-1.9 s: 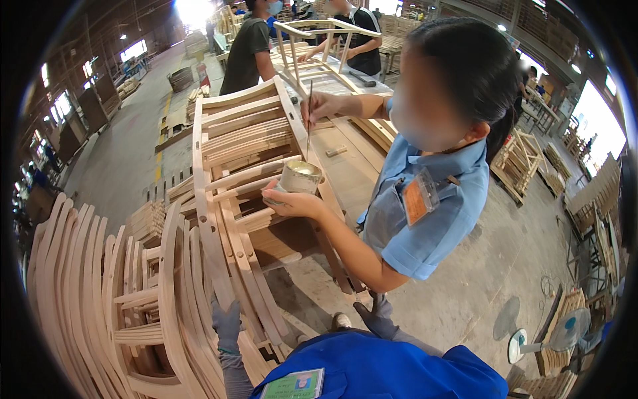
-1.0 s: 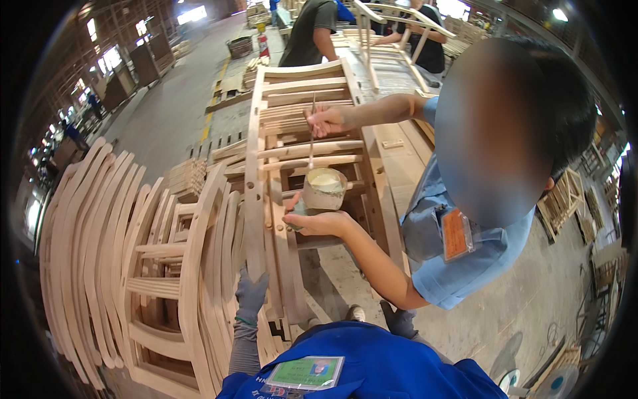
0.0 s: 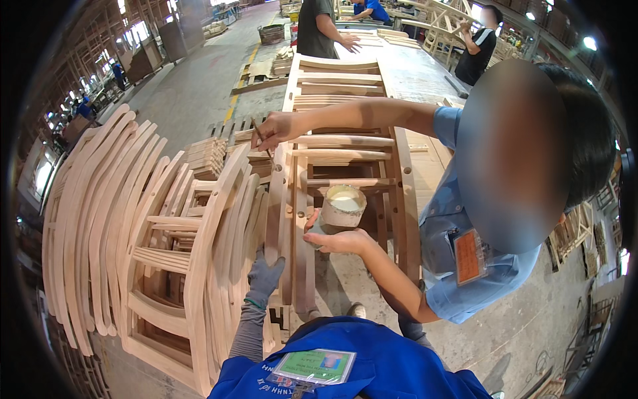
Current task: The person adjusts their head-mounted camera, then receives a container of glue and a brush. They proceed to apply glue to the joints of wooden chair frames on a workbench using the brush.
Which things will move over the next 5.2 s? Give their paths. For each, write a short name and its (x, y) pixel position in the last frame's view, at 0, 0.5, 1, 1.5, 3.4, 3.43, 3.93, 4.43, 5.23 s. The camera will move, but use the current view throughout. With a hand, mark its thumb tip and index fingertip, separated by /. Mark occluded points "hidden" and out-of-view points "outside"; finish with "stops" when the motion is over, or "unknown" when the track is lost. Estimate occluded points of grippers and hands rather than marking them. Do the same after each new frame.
left hand: (282, 259)/(265, 243) (279, 260)/(263, 245) (275, 260)/(257, 246) (269, 260)/(252, 247) (275, 244)/(257, 224) (280, 243)/(262, 221) (328, 242)/(320, 216) (377, 233)/(386, 225) (419, 246)/(422, 254)
right hand: (322, 232)/(324, 217) (321, 223)/(321, 211) (390, 304)/(401, 291) (386, 303)/(401, 290) (373, 300)/(394, 281) (373, 301)/(395, 282) (378, 303)/(395, 286) (432, 284)/(445, 272) (464, 243)/(484, 229)

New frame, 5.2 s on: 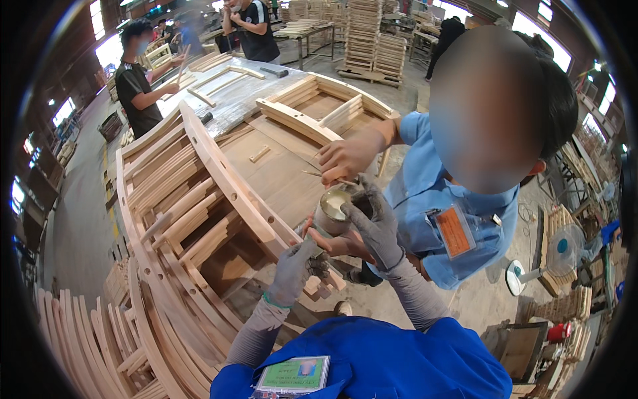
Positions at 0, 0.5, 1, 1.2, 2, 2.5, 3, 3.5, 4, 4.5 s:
small round glue container: (335, 211) (335, 211) (292, 247) (268, 256) (229, 313) (243, 329) (374, 349) (451, 305) (483, 258) (519, 279)
thin wooden glue brush: (329, 178) (335, 175) (345, 197) (337, 229) (268, 303) (324, 324) (435, 345) (485, 306) (528, 306) (554, 353)
left hand: (310, 243)/(321, 246) (306, 256)/(317, 256) (262, 282)/(274, 274) (242, 287)/(253, 277) (204, 298)/(211, 292) (219, 303)/(225, 301) (304, 322)/(310, 318) (372, 302)/(378, 286) (454, 225)/(455, 231) (510, 252)/(510, 256)
right hand: (347, 209)/(359, 180) (365, 176)/(362, 170) (395, 198)/(389, 186) (379, 222)/(373, 207) (257, 319)/(249, 306) (310, 329)/(311, 322) (414, 344)/(424, 335) (478, 314)/(481, 313) (523, 312)/(524, 308) (552, 358)/(556, 350)

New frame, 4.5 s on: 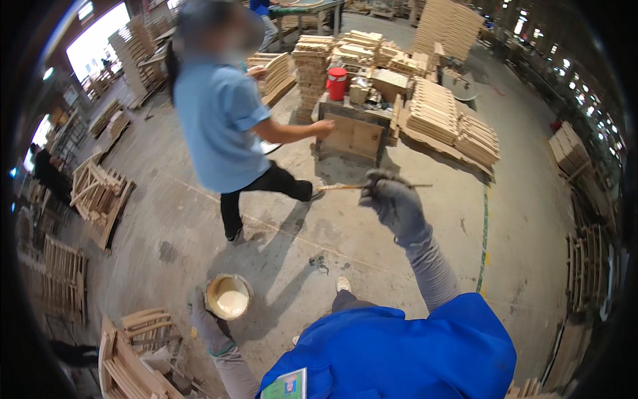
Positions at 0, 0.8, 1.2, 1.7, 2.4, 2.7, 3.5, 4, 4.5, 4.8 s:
small round glue container: (228, 297) (246, 268) (212, 268) (220, 269) (233, 270) (208, 266) (209, 282) (217, 281) stops
thin wooden glue brush: (374, 187) (248, 225) (261, 186) (194, 233) (215, 253) (205, 227) (228, 252) (237, 255) (249, 256) (245, 240)
left hand: (199, 290)/(206, 282) (240, 269)/(231, 250) (182, 285)/(193, 254) (214, 268)/(211, 249) (196, 255)/(221, 237) (171, 273)/(196, 245) (169, 282)/(191, 259) (179, 281)/(201, 260) (184, 280)/(206, 259) (189, 276)/(209, 255)
right hand: (383, 186)/(369, 174) (253, 214)/(236, 219) (261, 185)/(254, 183) (190, 253)/(188, 247) (213, 263)/(202, 265) (199, 241)/(199, 231) (217, 268)/(218, 254) (227, 268)/(223, 258) (254, 259)/(249, 262) (242, 254)/(235, 248)

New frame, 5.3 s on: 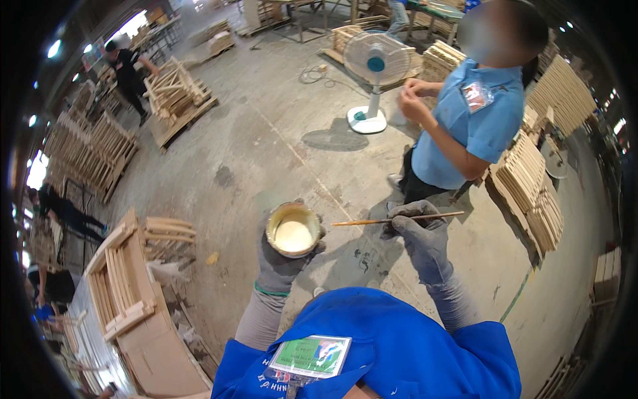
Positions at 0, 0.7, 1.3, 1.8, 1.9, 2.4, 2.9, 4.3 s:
small round glue container: (293, 230) (286, 196) (290, 194) (296, 196) (285, 201) (309, 183) (313, 181) (315, 175)
thin wooden glue brush: (398, 219) (440, 226) (438, 223) (437, 223) (437, 220) (458, 226) (457, 225) (448, 222)
left hand: (265, 217)/(301, 206) (259, 184)/(297, 174) (263, 180)/(301, 172) (263, 185)/(297, 174) (257, 187)/(293, 175) (282, 165)/(322, 161) (290, 163)/(326, 161) (291, 156)/(325, 156)
right hand: (399, 219)/(399, 214) (446, 224)/(442, 220) (444, 220)/(441, 216) (447, 217)/(443, 214) (447, 214)/(443, 212) (467, 221)/(463, 219) (465, 219)/(462, 218) (458, 215)/(453, 216)

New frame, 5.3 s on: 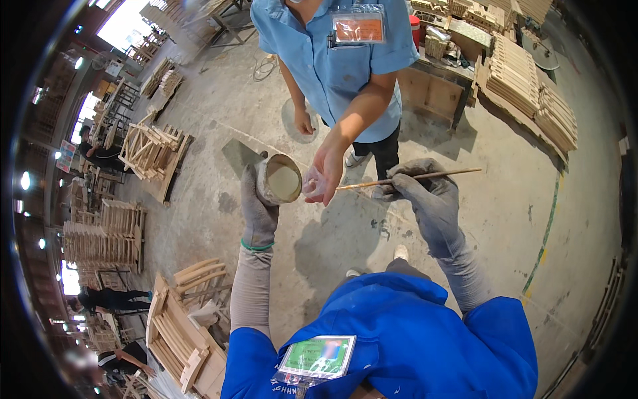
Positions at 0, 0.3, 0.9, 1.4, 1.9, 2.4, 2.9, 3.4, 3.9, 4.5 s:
small round glue container: (279, 180) (283, 178) (287, 170) (285, 167) (293, 160) (283, 169) (270, 178) (259, 209) (254, 244) (184, 311)
thin wooden glue brush: (409, 179) (392, 168) (369, 145) (336, 134) (326, 124) (320, 130) (320, 137) (316, 134) (268, 194) (194, 289)
left hand: (245, 169)/(265, 156) (251, 168)/(268, 155) (254, 160)/(271, 147) (251, 160)/(265, 148) (256, 163)/(265, 146) (255, 180)/(260, 160) (246, 198)/(254, 172) (237, 223)/(243, 198) (243, 250)/(249, 224) (181, 324)/(173, 304)
right hand: (403, 179)/(402, 171) (379, 171)/(379, 163) (352, 152)/(352, 148) (324, 145)/(326, 138) (317, 150)/(309, 146) (309, 148)/(311, 141) (310, 151)/(312, 144) (316, 139)/(309, 132) (274, 189)/(267, 183) (194, 282)/(191, 284)

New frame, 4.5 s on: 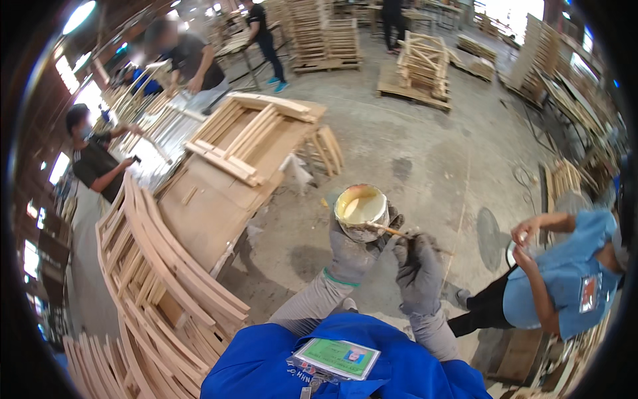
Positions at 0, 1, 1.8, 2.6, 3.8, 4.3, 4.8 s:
small round glue container: (362, 212) (236, 147) (202, 139) (199, 136) (201, 117) (206, 119) (207, 123)
thin wooden glue brush: (409, 237) (264, 105) (221, 99) (219, 111) (221, 92) (222, 95) (219, 90)
left hand: (337, 206)/(365, 194) (218, 154)/(232, 137) (186, 148)/(198, 135) (188, 142)/(197, 133) (190, 124)/(194, 119) (191, 128)/(198, 120) (192, 129)/(199, 122)
right hand: (420, 239)/(415, 234) (265, 104)/(264, 103) (222, 98)/(220, 98) (221, 110)/(220, 108) (217, 100)/(216, 98) (217, 103)/(218, 99) (221, 92)/(220, 90)

